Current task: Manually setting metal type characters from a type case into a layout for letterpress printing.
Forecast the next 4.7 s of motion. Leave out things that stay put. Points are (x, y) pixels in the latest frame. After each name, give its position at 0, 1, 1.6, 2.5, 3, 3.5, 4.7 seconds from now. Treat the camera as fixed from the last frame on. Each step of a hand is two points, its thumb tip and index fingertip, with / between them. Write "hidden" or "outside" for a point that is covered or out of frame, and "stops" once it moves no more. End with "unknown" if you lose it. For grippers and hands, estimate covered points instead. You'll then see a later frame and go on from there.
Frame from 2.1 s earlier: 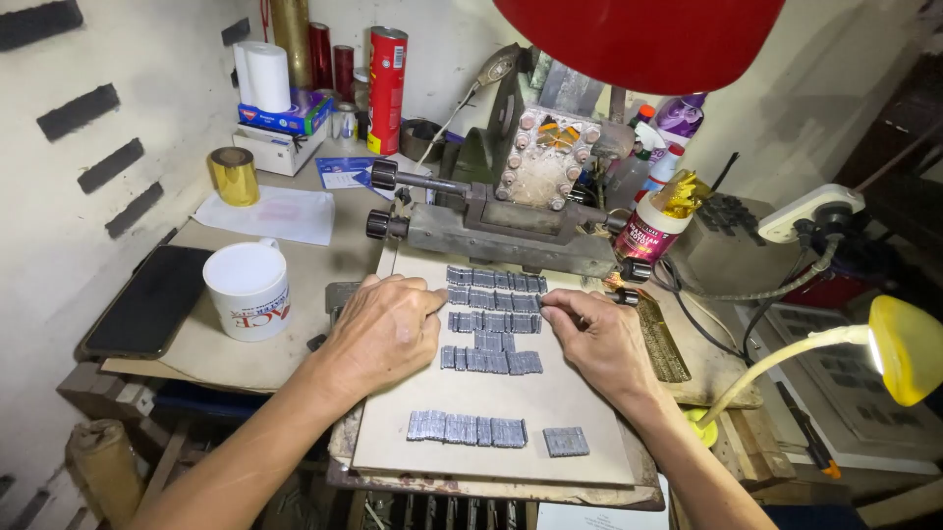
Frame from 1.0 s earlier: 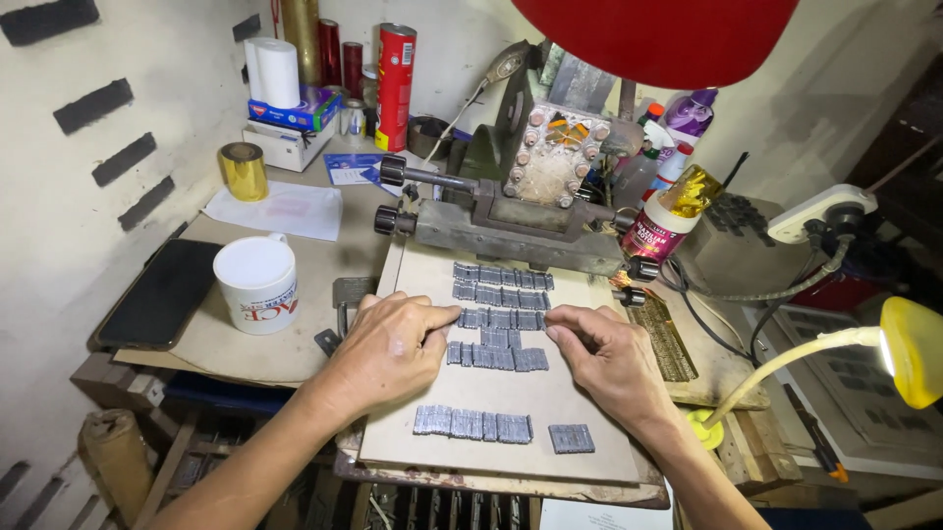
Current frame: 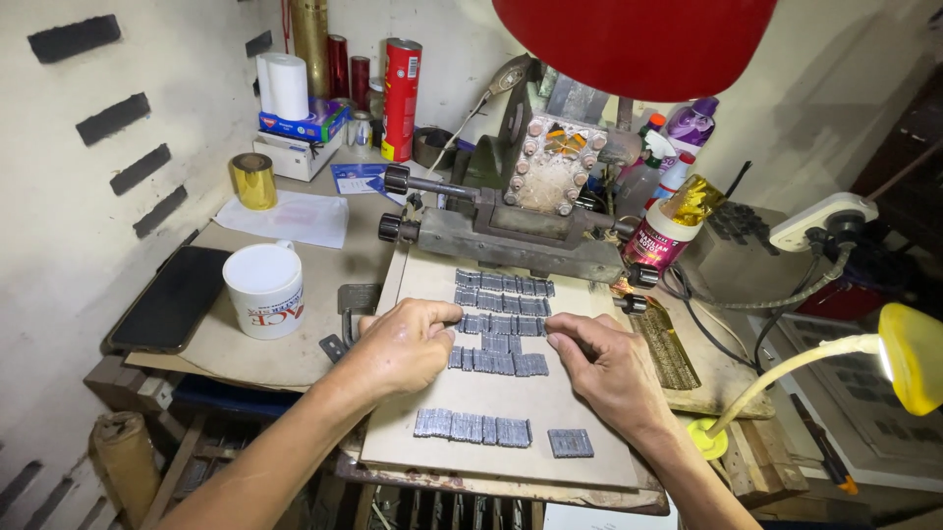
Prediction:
small block of metal type: (570, 443) (570, 443) (570, 443) (570, 443) (573, 452) (576, 463) outside
left hand: (444, 336)/(467, 317) (446, 339)/(476, 345) (443, 330)/(471, 326) (418, 339)/(443, 310) outside/(377, 495) outside outside
right hand: (559, 334)/(545, 323) (556, 332)/(542, 323) (555, 334)/(541, 320) (578, 358)/(563, 344) (552, 454)/(572, 434) (567, 473)/(586, 451) outside

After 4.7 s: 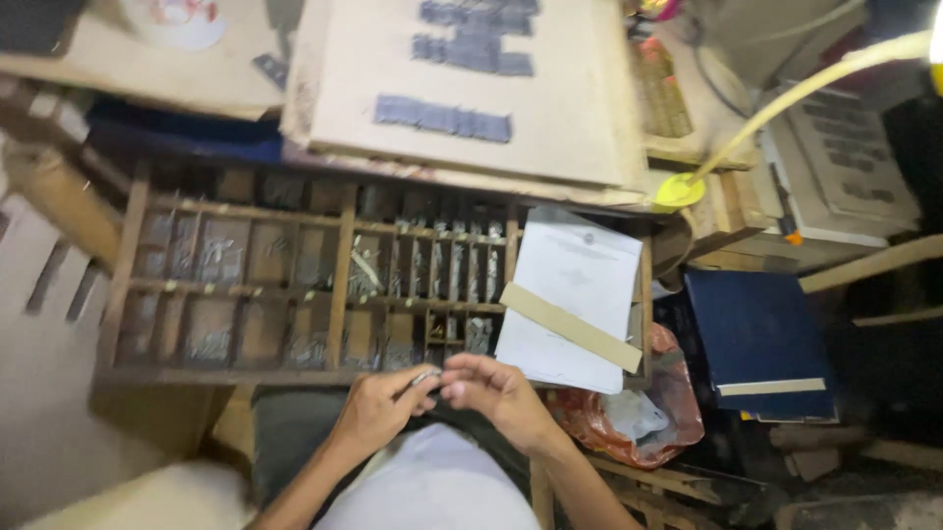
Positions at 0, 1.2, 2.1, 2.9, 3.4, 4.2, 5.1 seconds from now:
small block of metal type: (429, 377) (418, 387) (382, 394) (391, 400) (394, 427) (398, 421) (382, 421)
left hand: (433, 384)/(437, 379) (425, 396)/(434, 371) (392, 395)/(408, 389) (406, 402)/(419, 398) (401, 430)/(422, 408) (408, 428)/(426, 407) (393, 424)/(405, 401)
right hand: (452, 392)/(445, 366) (441, 384)/(438, 384) (451, 310)/(461, 279) (427, 333)/(430, 325) (256, 333)/(259, 335) (261, 326)/(254, 325) (304, 309)/(298, 300)

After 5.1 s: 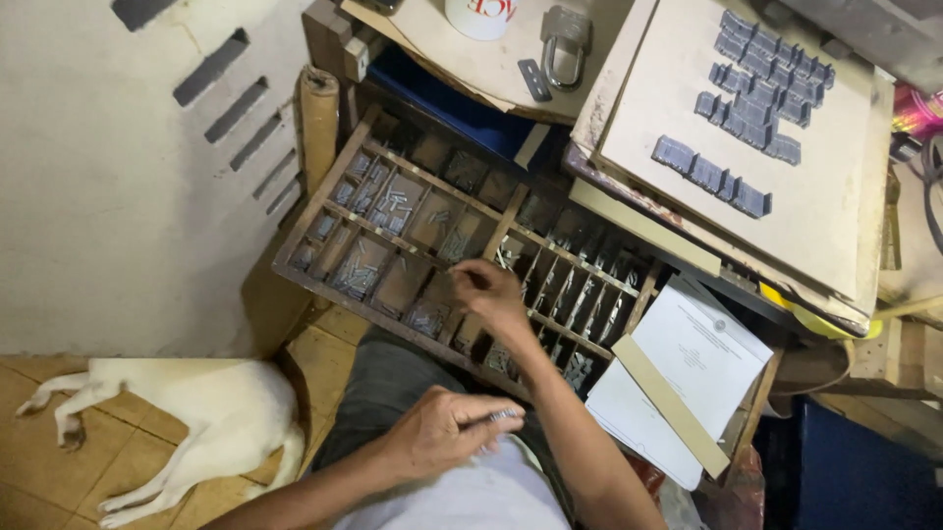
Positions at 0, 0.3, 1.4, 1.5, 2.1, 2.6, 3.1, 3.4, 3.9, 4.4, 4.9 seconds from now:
small block of metal type: (500, 417) (488, 379) (475, 380) (483, 379) (498, 384) (469, 344) (491, 368) (480, 372) (476, 367) (483, 372) (483, 372)
left hand: (514, 425)/(522, 408) (496, 386)/(509, 367) (494, 388)/(498, 391) (500, 383)/(507, 382) (510, 389)/(528, 372) (475, 350)/(492, 328) (490, 373)/(512, 346) (486, 379)/(504, 361) (491, 373)/(502, 358) (498, 383)/(509, 365) (499, 381)/(511, 369)
right hand: (453, 285)/(448, 274) (515, 341)/(504, 327) (558, 316)/(553, 325) (556, 303)/(553, 304) (372, 271)/(371, 283) (505, 310)/(495, 300) (499, 376)/(495, 356) (530, 366)/(525, 363) (598, 319)/(592, 320) (586, 354)/(580, 353) (574, 373)/(567, 371)

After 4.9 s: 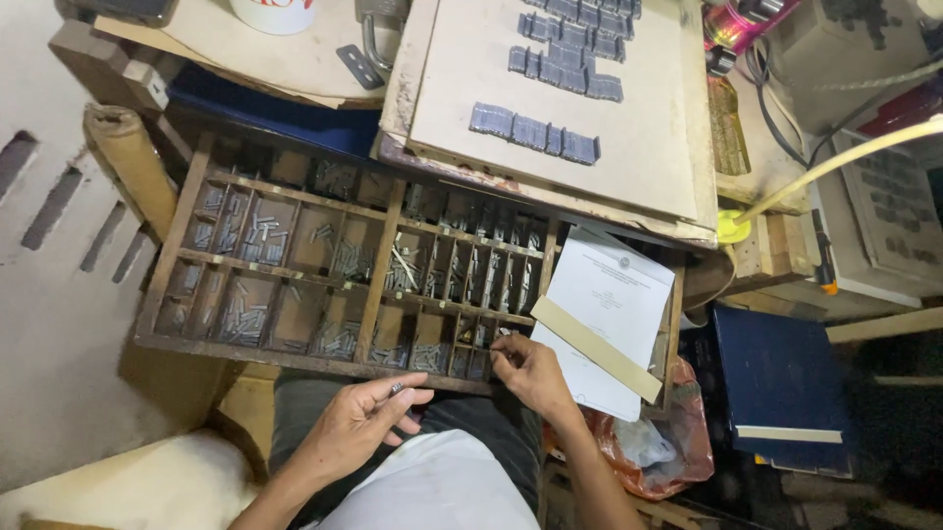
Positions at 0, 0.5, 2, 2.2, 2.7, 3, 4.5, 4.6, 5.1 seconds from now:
small block of metal type: (396, 387) (395, 387) (229, 295) (309, 333) (386, 380) (408, 389) (261, 349) (259, 355) (344, 368)
left hand: (412, 393)/(427, 373) (406, 388)/(426, 367) (220, 311)/(238, 285) (314, 338)/(341, 317) (392, 388)/(404, 353) (404, 398)/(411, 374) (248, 358)/(266, 343) (250, 362)/(265, 351) (341, 376)/(346, 361)
right hand: (495, 355)/(490, 354) (456, 324)/(462, 298) (283, 188)/(296, 171) (338, 313)/(329, 306) (393, 389)/(391, 379) (411, 401)/(408, 384) (262, 180)/(258, 185) (267, 176)/(274, 180) (448, 364)/(444, 360)

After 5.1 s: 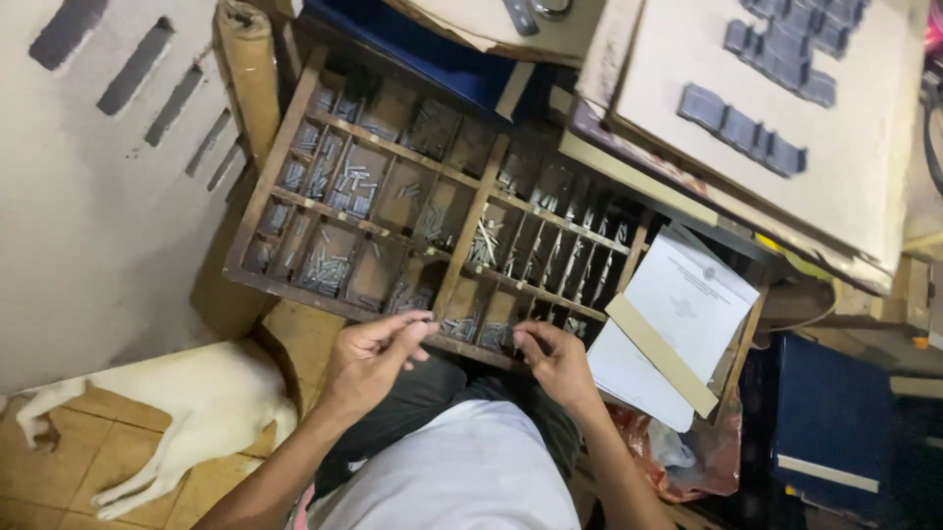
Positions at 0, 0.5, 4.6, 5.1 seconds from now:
small block of metal type: (427, 321) (481, 355) hidden hidden
left hand: (424, 328)/(428, 314) (475, 365)/(484, 351) unknown
right hand: (516, 334)/(511, 329) (516, 381)/(511, 354) (764, 136)/(752, 106) (744, 114)/(735, 84)

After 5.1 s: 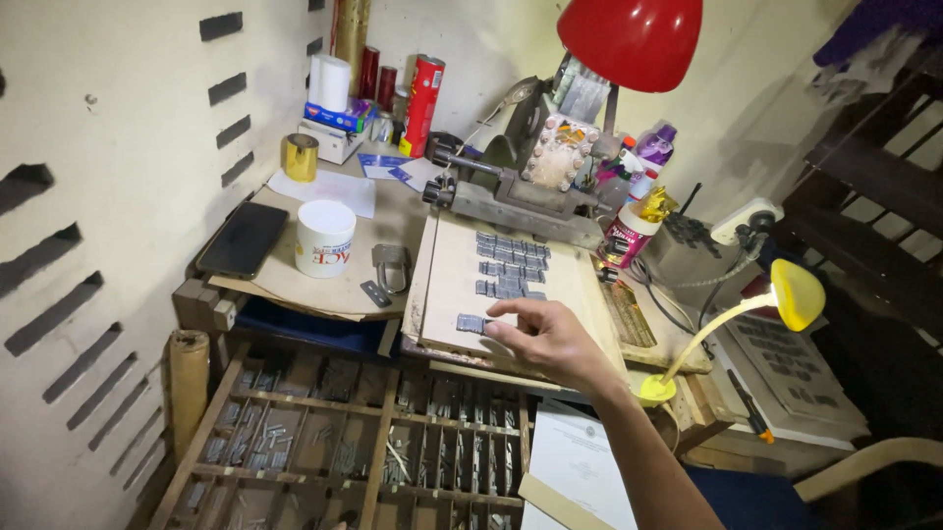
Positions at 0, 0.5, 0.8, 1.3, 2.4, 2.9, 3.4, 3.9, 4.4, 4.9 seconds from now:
right hand: (492, 334)/(486, 320) (584, 305)/(583, 304) (597, 305)/(591, 305) (591, 294)/(586, 295) (593, 328)/(580, 316) (518, 363)/(509, 318) (497, 352)/(497, 347) (501, 359)/(506, 359) (515, 362)/(521, 329) (521, 363)/(527, 351)

